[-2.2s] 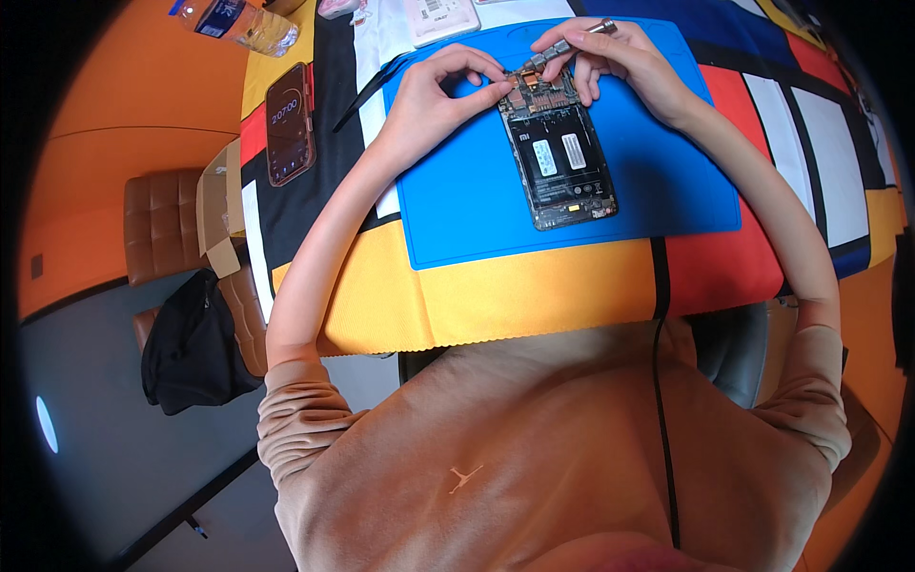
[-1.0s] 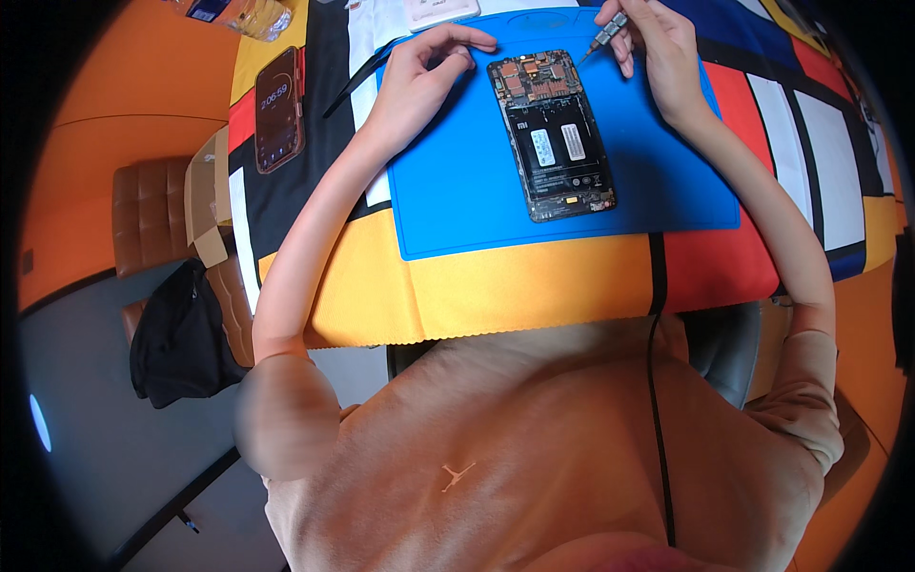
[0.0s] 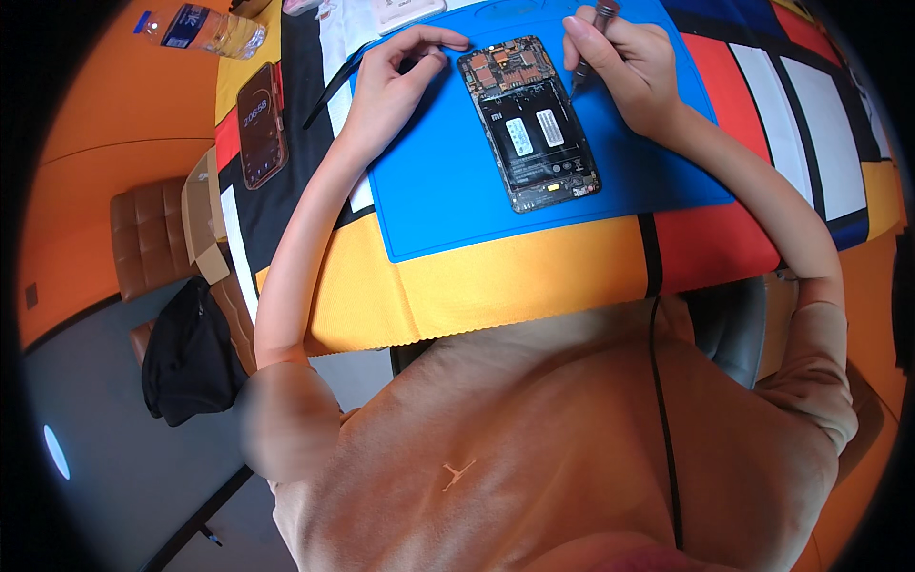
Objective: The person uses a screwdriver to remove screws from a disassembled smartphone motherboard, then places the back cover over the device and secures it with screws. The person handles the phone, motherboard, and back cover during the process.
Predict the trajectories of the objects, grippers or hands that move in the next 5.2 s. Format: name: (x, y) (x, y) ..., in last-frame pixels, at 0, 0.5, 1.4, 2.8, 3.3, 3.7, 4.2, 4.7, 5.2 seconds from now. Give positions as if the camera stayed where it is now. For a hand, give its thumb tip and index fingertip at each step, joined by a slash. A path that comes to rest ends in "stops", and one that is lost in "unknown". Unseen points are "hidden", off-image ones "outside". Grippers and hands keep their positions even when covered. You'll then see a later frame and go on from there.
precision screwdriver: (589, 50) (580, 57) (574, 41) (583, 44) (578, 37) (584, 37) (582, 35) (585, 44) outside
right hand: (565, 30)/(569, 62) (565, 59)/(571, 78) (562, 36)/(550, 14) (561, 26)/(569, 12) (561, 53)/(529, 10) (561, 39)/(547, 15) (558, 32)/(541, 7) (561, 9)/(568, 8) outside

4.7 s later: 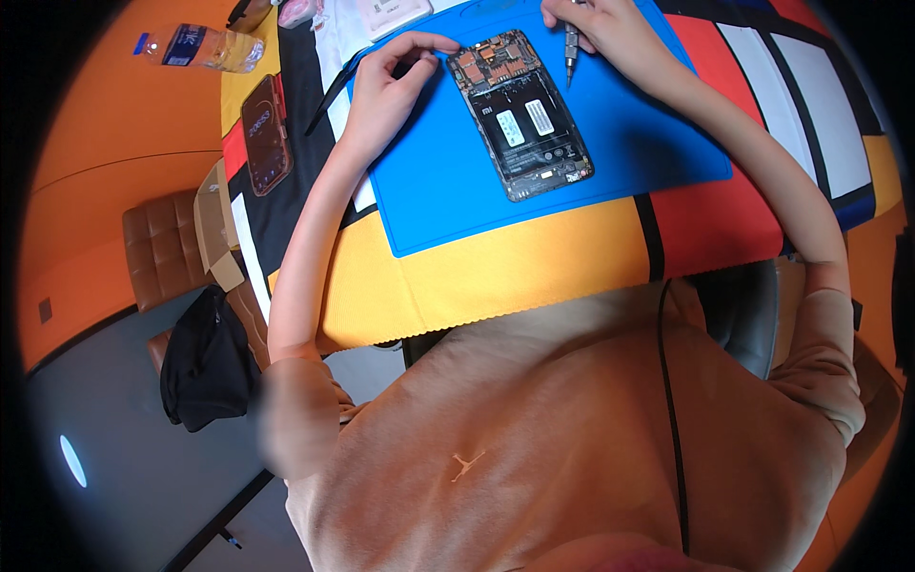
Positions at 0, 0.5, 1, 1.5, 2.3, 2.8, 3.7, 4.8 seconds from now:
precision screwdriver: (572, 34) outside outside (525, 16) (519, 19) (514, 20) (517, 19) (591, 73)
left hand: (433, 60)/(455, 46) (429, 64)/(452, 50) (434, 60)/(455, 45) (447, 61)/(456, 48) (469, 79)/(465, 68) (465, 79)/(462, 70) (465, 79)/(464, 68) (471, 83)/(466, 66)
right hand: (544, 2)/(551, 0) outside outside outside (535, 2)/(526, 3) (533, 4)/(526, 5) (535, 2)/(526, 4) (583, 41)/(567, 38)

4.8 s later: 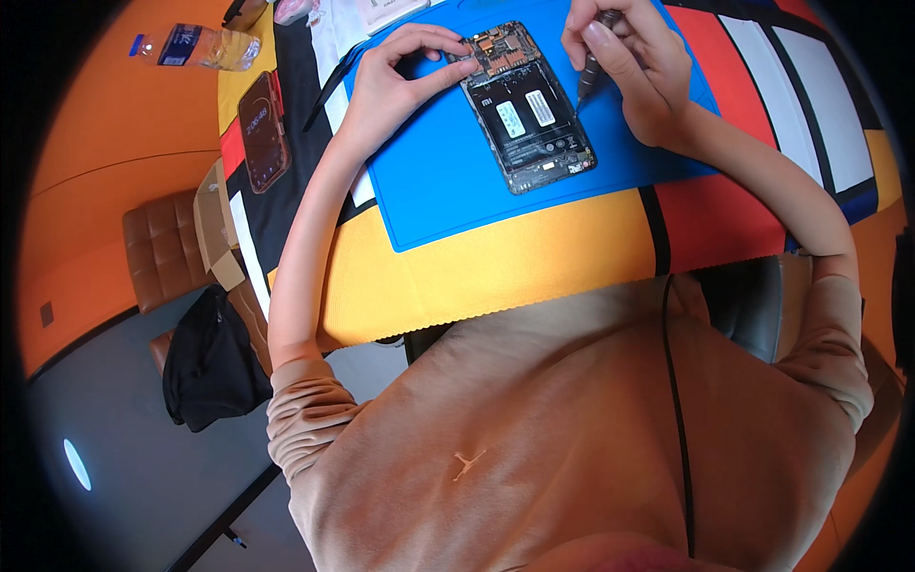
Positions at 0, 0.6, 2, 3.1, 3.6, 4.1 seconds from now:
right hand: (583, 31)/(567, 27) (568, 48)/(554, 45) (561, 66)/(543, 44) (566, 59)/(553, 45) (558, 65)/(552, 48) (566, 59)/(555, 44)

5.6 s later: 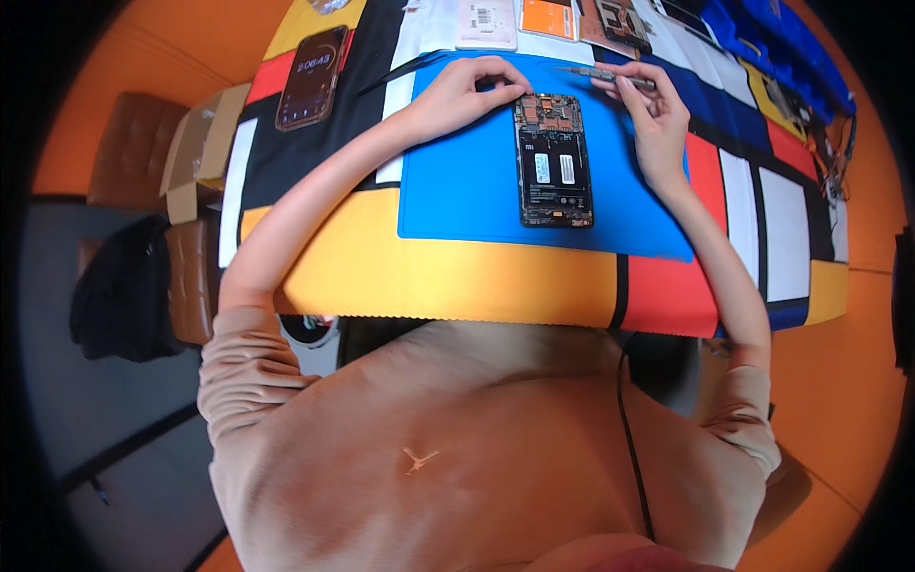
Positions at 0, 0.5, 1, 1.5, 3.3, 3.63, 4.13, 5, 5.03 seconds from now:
precision screwdriver: (612, 76) (584, 110) (579, 126) (579, 125) (574, 128) (553, 128) (538, 130) stops
left hand: (522, 94)/(528, 93) (527, 92)/(538, 90) (528, 93)/(535, 93) (526, 94)/(534, 92) (527, 92)/(535, 91) (527, 93)/(534, 91) (530, 89)/(537, 87) (538, 85)/(544, 85) (538, 84)/(545, 84)
right hand: (620, 78)/(613, 68) (593, 93)/(599, 80) (588, 106)/(593, 88) (590, 107)/(594, 89) (581, 113)/(588, 95) (556, 125)/(550, 91) (541, 133)/(527, 123) (524, 147)/(514, 120) (534, 144)/(523, 117)

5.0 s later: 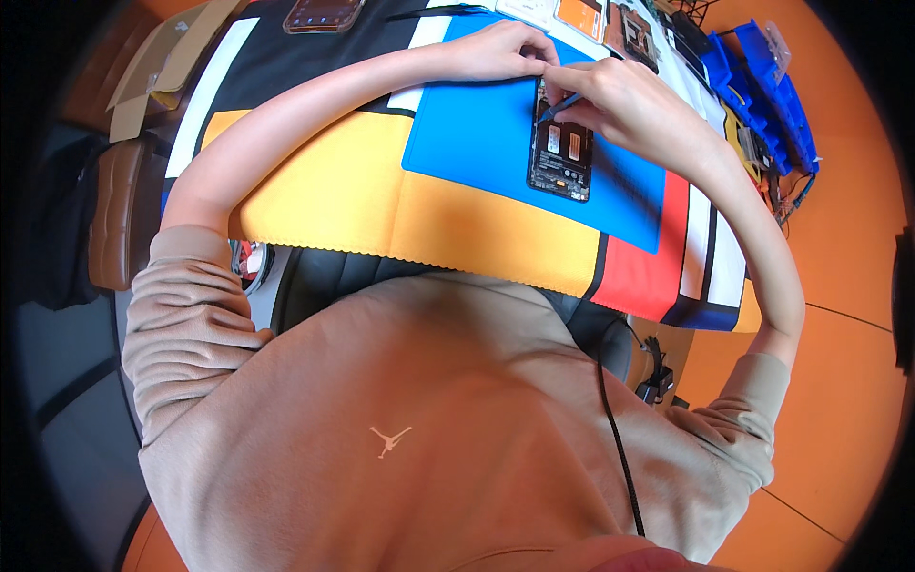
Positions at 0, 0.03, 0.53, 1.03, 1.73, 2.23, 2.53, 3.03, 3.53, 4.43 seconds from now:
precision screwdriver: (563, 104) (563, 104) (563, 98) (552, 99) (559, 95) (553, 100) (552, 93) (553, 99) (570, 93) (626, 102)
left hand: (548, 69)/(551, 71) (549, 69)/(552, 70) (552, 71)/(554, 70) (550, 69)/(549, 67) (542, 73)/(541, 74) (543, 82)/(546, 70) (523, 113)/(553, 78) (520, 127)/(561, 74) (519, 124)/(547, 83) (516, 113)/(552, 72)
right hand: (549, 116)/(547, 89) (554, 116)/(553, 90) (550, 109)/(553, 82) (556, 103)/(553, 76) (546, 98)/(553, 84) (565, 104)/(562, 85) (564, 105)/(569, 93) (559, 98)/(565, 88) (555, 97)/(575, 101) (638, 90)/(619, 120)

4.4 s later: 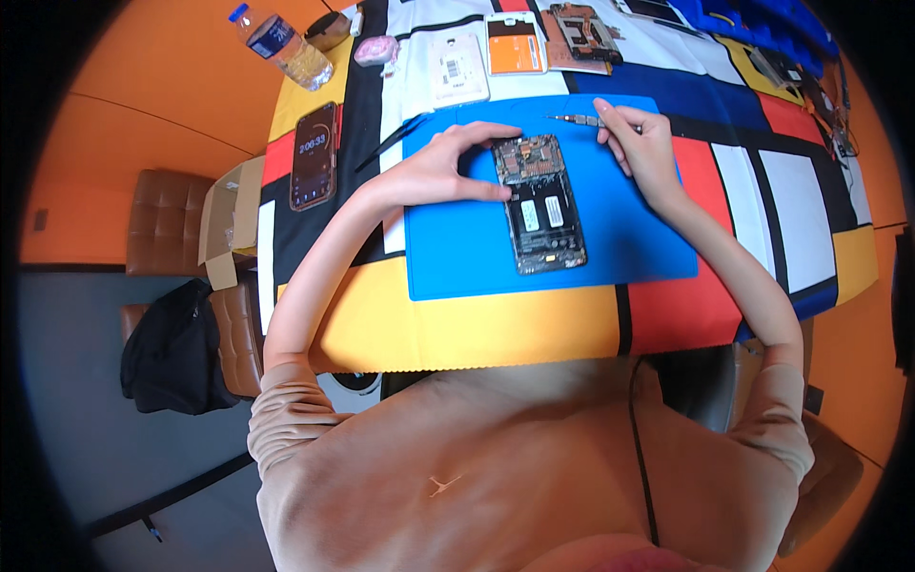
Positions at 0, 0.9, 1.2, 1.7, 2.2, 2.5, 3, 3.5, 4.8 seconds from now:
precision screwdriver: (595, 122) (592, 110) (596, 104) (593, 102) (594, 103) (590, 105) (587, 109) (584, 113) (580, 112)
orange phone battery: (515, 53) (506, 60) (496, 134) (535, 199) (533, 208) (534, 210) (535, 209) stops
left hand: (501, 193)/(518, 130) (512, 57)/(503, 35) (496, 95)/(496, 83) (548, 245)/(532, 152) (536, 243)/(544, 172) (535, 244)/(540, 186) (534, 245)/(539, 171) (515, 257)/(528, 143) (539, 240)/(511, 181)
right hand: (595, 102)/(602, 143) (598, 92)/(593, 127) (603, 91)/(591, 123) (601, 92)/(592, 120) (602, 94)/(593, 119) (601, 96)/(593, 121) (598, 96)/(595, 132) (595, 98)/(595, 135) (590, 103)/(587, 133)

